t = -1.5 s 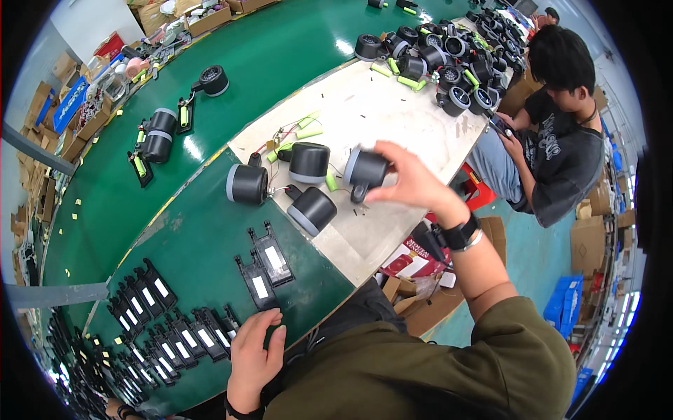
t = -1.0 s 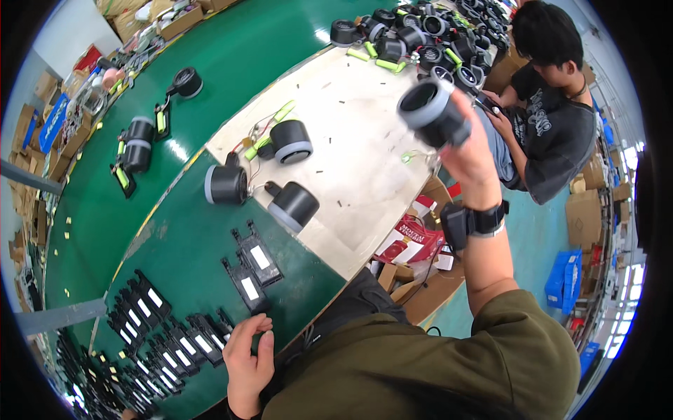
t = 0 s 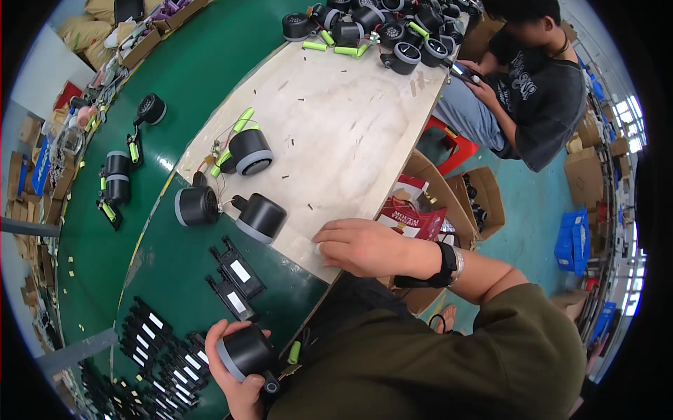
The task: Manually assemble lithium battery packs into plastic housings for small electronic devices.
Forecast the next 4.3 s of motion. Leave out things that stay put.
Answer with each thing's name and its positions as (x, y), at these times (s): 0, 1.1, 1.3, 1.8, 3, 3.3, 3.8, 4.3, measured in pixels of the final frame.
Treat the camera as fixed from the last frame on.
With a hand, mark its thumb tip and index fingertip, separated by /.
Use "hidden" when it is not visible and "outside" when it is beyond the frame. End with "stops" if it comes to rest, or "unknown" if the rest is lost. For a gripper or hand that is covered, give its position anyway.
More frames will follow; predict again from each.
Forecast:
green lithium battery with wires: (294, 353) (308, 345) stops
left hand: (260, 378)/(219, 319) (271, 373)/(226, 319) (270, 372)/(228, 319) (270, 369)/(226, 322) (261, 360)/(224, 317) (261, 358)/(226, 318) (264, 363)/(224, 321) (265, 361)/(225, 321)
right hand: (327, 263)/(328, 249) (326, 238)/(312, 231) (320, 209)/(306, 202) (300, 197)/(286, 183) (414, 103)/(430, 84) (388, 133)/(395, 112) (400, 112)/(409, 91) (399, 116)/(406, 97)

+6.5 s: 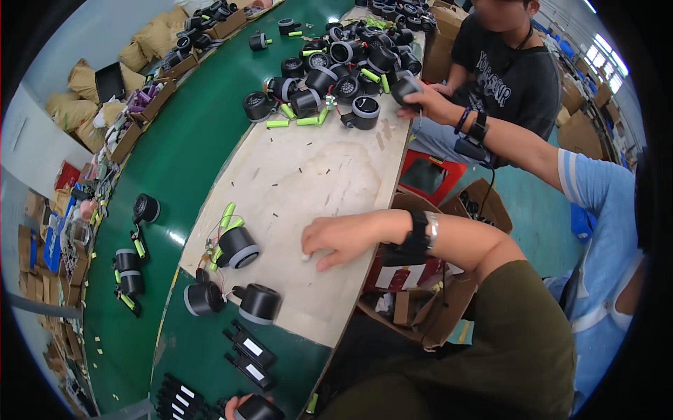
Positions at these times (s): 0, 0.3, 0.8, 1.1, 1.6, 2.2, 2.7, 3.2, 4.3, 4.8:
black cylindrical fan head with grey ring: (258, 409) (255, 416) (255, 416) (250, 412) hidden hidden hidden (254, 392) hidden (284, 402)
left hand: outside/(235, 399) outside/(233, 403) outside/(233, 401) outside/(229, 401) outside/(229, 396) (257, 416)/(227, 391) (257, 416)/(227, 391) (261, 415)/(227, 390) (273, 417)/(231, 391) (306, 406)/(242, 376)
right hand: (317, 251)/(308, 239) (292, 258)/(278, 248) (244, 193)/(235, 185) (272, 184)/(269, 180) (261, 150)/(263, 140) (241, 208)/(234, 198) (303, 194)/(293, 177) (325, 154)/(318, 135) (309, 282)/(302, 267) (318, 417)/(263, 394)

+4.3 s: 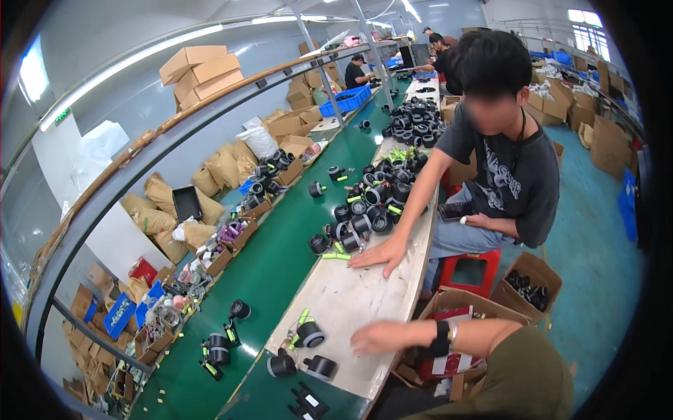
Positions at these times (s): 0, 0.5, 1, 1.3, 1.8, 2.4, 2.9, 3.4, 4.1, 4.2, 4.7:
black cylindrical fan head with grey ring: hidden outside outside (334, 406) (314, 381) (309, 385) (352, 376) (351, 379) (322, 400) (324, 399) hidden
green lithium battery with wires: hidden hidden hidden outside outside (310, 418) (318, 417) outside outside stops
left hand: outside outside/(299, 411) outside/(305, 415) outside outside (311, 418)/(305, 419) (318, 418)/outside outside (323, 418)/(314, 412) (327, 417)/(315, 411) (331, 419)/(311, 411)
right hand: (356, 354)/(353, 347) outside outside outside/(325, 400) (321, 400)/(308, 369) (321, 400)/(305, 378) (361, 393)/(348, 372) (343, 408)/(336, 405) (333, 403)/(324, 401) (334, 406)/(327, 403) (329, 408)/(326, 404)

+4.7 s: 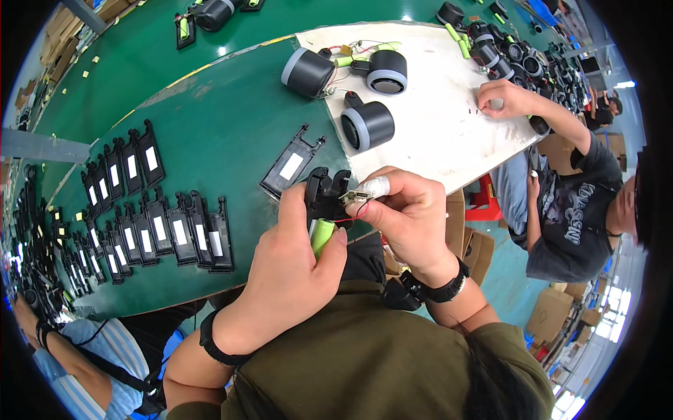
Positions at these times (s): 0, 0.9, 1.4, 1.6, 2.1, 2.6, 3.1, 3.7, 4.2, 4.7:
black cylindrical fan head with grey ring: hidden hidden hidden hidden hidden (311, 201) (234, 200) (89, 74) stops
green lithium battery with wires: (321, 236) (322, 240) (322, 247) (322, 250) (315, 259) (324, 253) (161, 240) (85, 93) hidden hidden
black plastic housing with white label: (325, 205) (324, 206) (328, 209) (327, 212) (324, 219) (328, 216) (161, 227) (81, 93) (79, 102) (79, 102)
black plastic housing with white label: (291, 166) (291, 166) (291, 166) (291, 166) (291, 166) (291, 166) (285, 166) (279, 167) (227, 250) (205, 260)
black cylindrical fan head with grey ring: (368, 125) (368, 125) (368, 125) (368, 125) (368, 125) (368, 125) (368, 125) (368, 125) (368, 125) (395, 195)
left hand: (337, 232)/(318, 189) (334, 240)/(316, 197) (338, 249)/(322, 205) (336, 252)/(319, 207) (325, 262)/(317, 209) (328, 259)/(306, 206) (164, 216)/(169, 156) (78, 82)/(81, 92) (184, 206)/(228, 197) (170, 223)/(208, 212)
right hand: (353, 209)/(355, 198) (342, 219)/(347, 208) (346, 223)/(345, 212) (349, 231)/(345, 212) (351, 244)/(344, 220) (351, 250)/(344, 218) (339, 188)/(349, 143) (301, 198)/(307, 179) (276, 299)/(269, 281) (401, 209)/(396, 176)

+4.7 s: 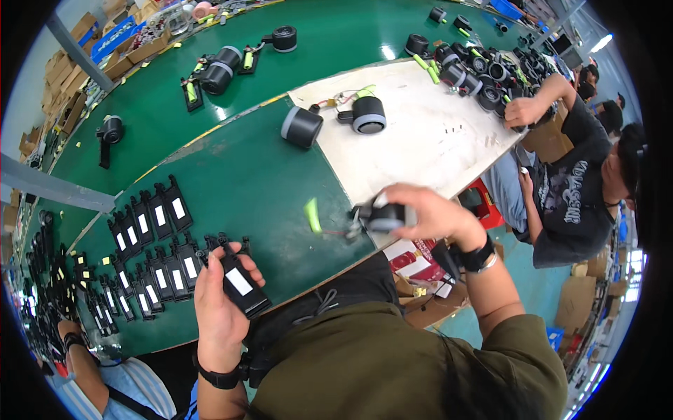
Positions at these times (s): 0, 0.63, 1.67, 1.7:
black plastic housing with white label: (239, 281) (261, 293) (288, 250) (286, 250)
black cylindrical fan head with grey ring: (387, 215) (324, 195) stops
green lithium battery with wires: (312, 215) (407, 183) (291, 261) (289, 261)
left hand: (207, 254)/(236, 246) (237, 271)/(263, 259) (267, 229)/(279, 216) (269, 231)/(279, 217)
right hand: (396, 227)/(386, 200) (411, 193)/(416, 186) (306, 253)/(303, 242) (315, 244)/(310, 235)

